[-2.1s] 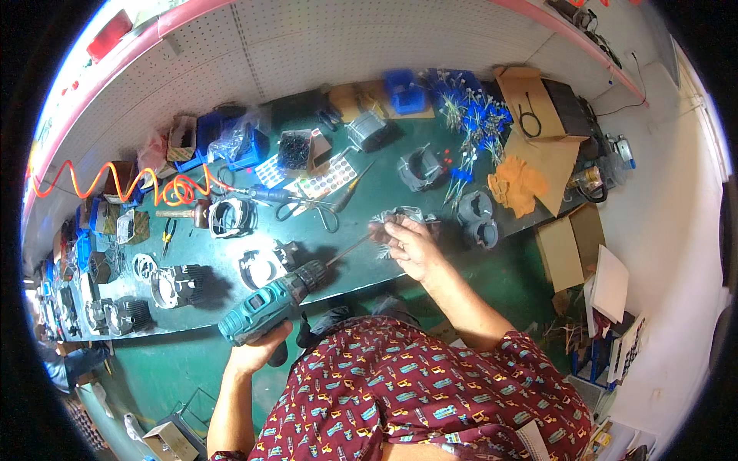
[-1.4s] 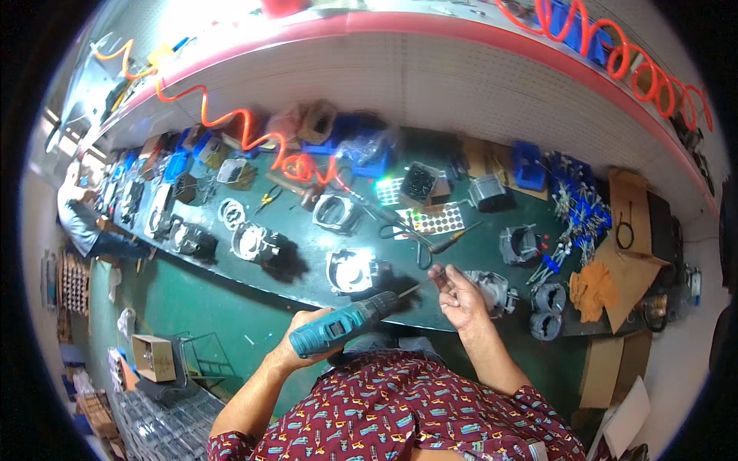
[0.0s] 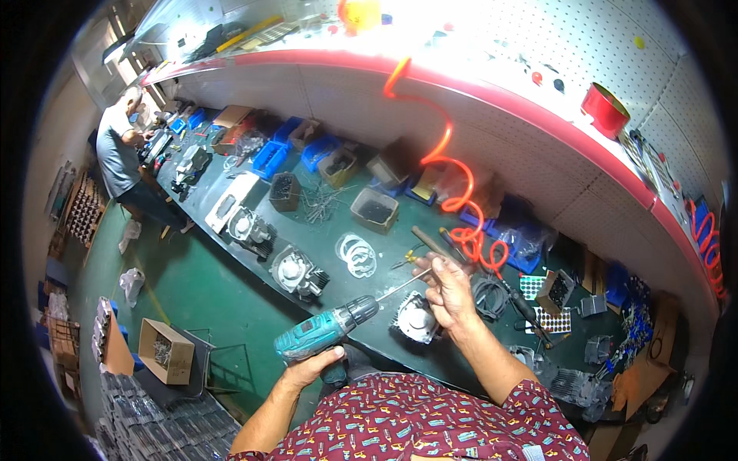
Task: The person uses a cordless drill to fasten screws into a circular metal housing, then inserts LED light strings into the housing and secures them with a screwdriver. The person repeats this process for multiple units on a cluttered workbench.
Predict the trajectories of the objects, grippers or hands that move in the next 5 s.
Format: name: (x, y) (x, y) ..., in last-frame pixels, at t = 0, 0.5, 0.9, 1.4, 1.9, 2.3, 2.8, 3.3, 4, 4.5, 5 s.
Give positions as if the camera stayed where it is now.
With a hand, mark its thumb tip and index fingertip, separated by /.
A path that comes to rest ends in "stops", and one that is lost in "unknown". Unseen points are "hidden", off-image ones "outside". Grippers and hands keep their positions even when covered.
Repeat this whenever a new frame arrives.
teal cordless drill: (321, 330) (252, 289) (205, 280) (212, 297) (201, 272) (247, 264) (432, 381) (524, 385) (544, 388) (563, 391) (572, 393)
left hand: (341, 350)/(338, 334) (259, 307)/(260, 292) (213, 289)/(218, 283) (213, 304)/(219, 298) (212, 287)/(219, 281) (250, 292)/(260, 283) (418, 404)/(424, 388) (515, 407)/(513, 392) (542, 409)/(538, 396) (557, 410)/(560, 398) (567, 408)/(572, 391)
right hand: (437, 260)/(429, 257) (361, 228)/(355, 234) (323, 166)/(325, 166) (334, 164)/(337, 165) (306, 164)/(308, 169) (363, 296)/(364, 294) (508, 456)/(513, 449) (571, 442)/(572, 436) (584, 405)/(582, 402) (571, 397)/(568, 394) (582, 395)/(581, 390)

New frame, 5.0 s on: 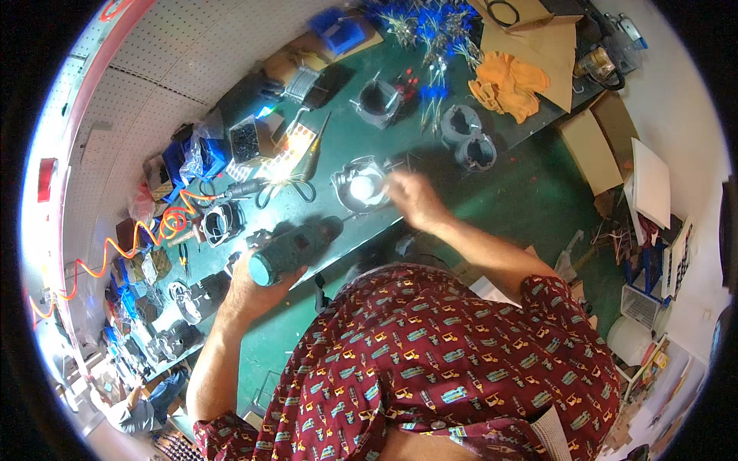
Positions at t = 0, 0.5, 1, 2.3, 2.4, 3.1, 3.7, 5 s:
teal cordless drill: (288, 252) (315, 243) (311, 244) (344, 203) (344, 200) (329, 210) (352, 189) (242, 290)
left hand: (301, 274)/(292, 246) (303, 271)/(300, 222) (307, 273)/(298, 228) (322, 234)/(316, 207) (324, 228)/(317, 205) (319, 234)/(313, 199) (327, 215)/(327, 195) (267, 303)/(256, 285)
right hand: (381, 193)/(380, 185) (372, 166)/(376, 156) (366, 169)/(372, 160) (370, 161)/(369, 164) (369, 161)/(369, 164) (369, 159)/(369, 162) (374, 160)/(377, 163) (371, 137)/(368, 130)

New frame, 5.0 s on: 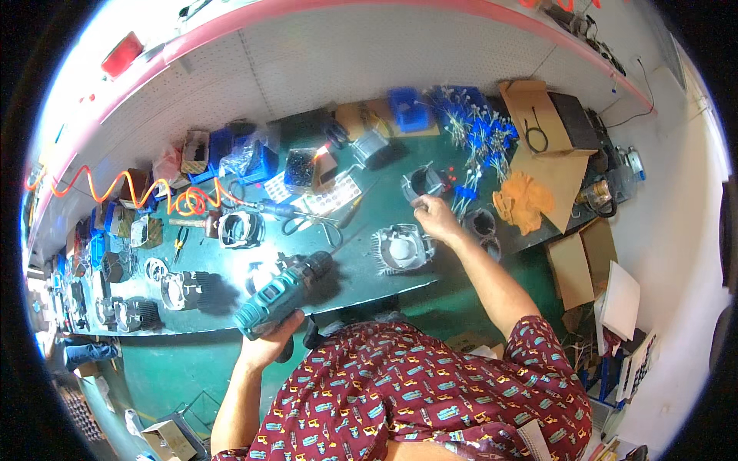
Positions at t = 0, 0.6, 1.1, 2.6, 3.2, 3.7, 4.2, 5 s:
teal cordless drill: (277, 297) (250, 328) (203, 336) (111, 366) (116, 366) (100, 323) (175, 354) (289, 273)
left hand: (300, 317)/(292, 297) (275, 338)/(265, 324) (221, 344)/(213, 336) (113, 365)/(114, 360) (118, 364)/(119, 361) (104, 332)/(106, 324) (181, 377)/(187, 361) (292, 301)/(295, 285)
right hand: (417, 211)/(414, 205) (377, 196)/(375, 183) (253, 227)/(251, 217) (121, 221)/(123, 223) (123, 224)/(125, 222) (104, 273)/(108, 268) (276, 399)/(274, 390) (416, 307)/(410, 299)

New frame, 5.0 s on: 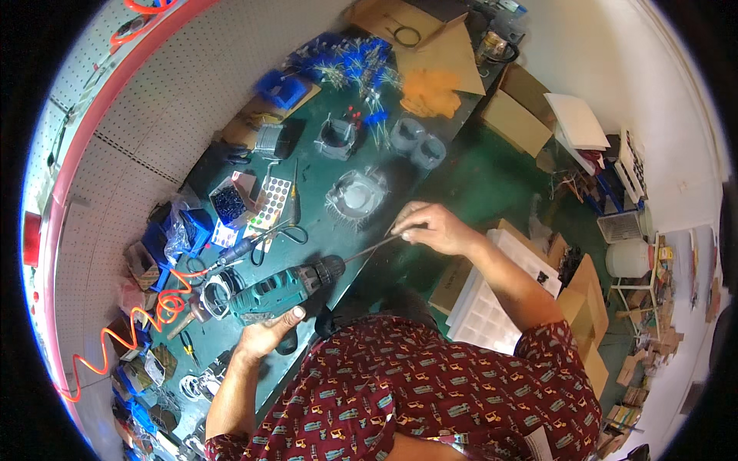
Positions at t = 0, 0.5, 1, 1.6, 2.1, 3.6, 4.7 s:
teal cordless drill: (280, 292) (314, 249) (319, 243) (378, 160) (371, 159) (339, 321) (311, 239)
round finned metal housing: (357, 196) (357, 196) (357, 196) (357, 196) (357, 196) (335, 201) (359, 178)
left hand: (300, 313)/(294, 298) (336, 267)/(324, 258) (342, 264)/(327, 258) (373, 195)/(354, 180) (372, 193)/(350, 182) (358, 323)/(340, 315) (331, 253)/(312, 250)
right hand: (407, 236)/(396, 234) (371, 192)/(347, 195) (357, 192)/(341, 192) (351, 182)/(342, 182) (350, 176)/(342, 181) (338, 185)/(326, 169) (382, 180)/(372, 151)

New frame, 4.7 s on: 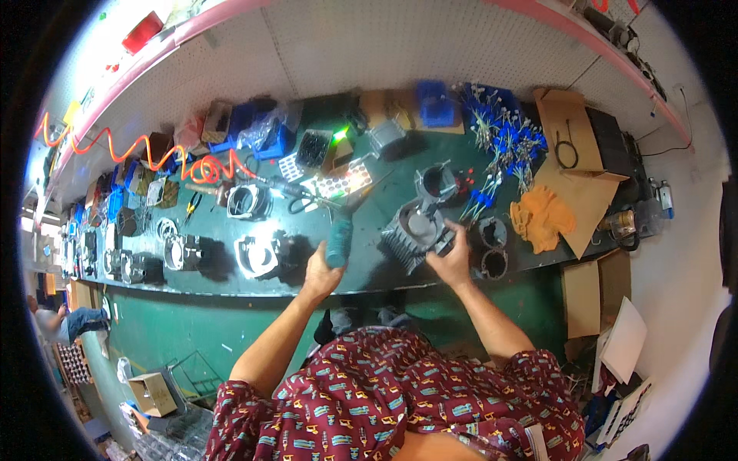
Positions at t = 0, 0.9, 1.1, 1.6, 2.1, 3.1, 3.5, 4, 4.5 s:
teal cordless drill: (339, 239) (364, 188) stops
round finned metal housing: (417, 232) (414, 253) stops
pneumatic screwdriver with orange coiled hose: (291, 189) (287, 187) (273, 188) (256, 175) (419, 256) (399, 256) (396, 257) (431, 270) (431, 271)
left hand: (344, 261)/(335, 244) (305, 186)/(281, 198) (292, 182)/(275, 200) (263, 155)/(260, 152) (387, 234)/(384, 222) (368, 235)/(364, 226) (369, 239)/(365, 229) (397, 259)/(397, 239) (396, 254)/(393, 241)
right hand: (431, 250)/(447, 222) (423, 286)/(447, 248) (420, 283)/(441, 245) (421, 275)/(440, 236) (413, 277)/(433, 238) stops

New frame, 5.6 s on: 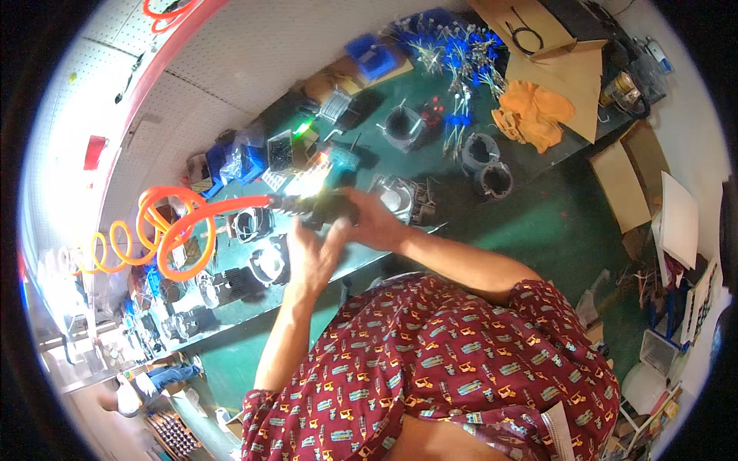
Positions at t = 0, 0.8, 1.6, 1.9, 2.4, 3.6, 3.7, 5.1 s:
pneumatic screwdriver with orange coiled hose: (325, 207) (325, 205) (329, 214) (329, 226) (330, 225) (369, 208) (369, 209) (357, 152)
left hand: (339, 221)/(330, 205) (316, 224)/(308, 224) (361, 209)/(358, 192) (359, 212)/(350, 202) (365, 213)/(355, 202) (401, 209)/(392, 193) (401, 209)/(393, 193) (392, 158)/(391, 143)
right hand: (332, 234)/(324, 200) (336, 230)/(326, 202) (411, 207)/(414, 184) (409, 208)/(410, 186) (410, 203)/(410, 181) (406, 201)/(407, 181) (406, 200)/(406, 182) (402, 217)/(410, 176)

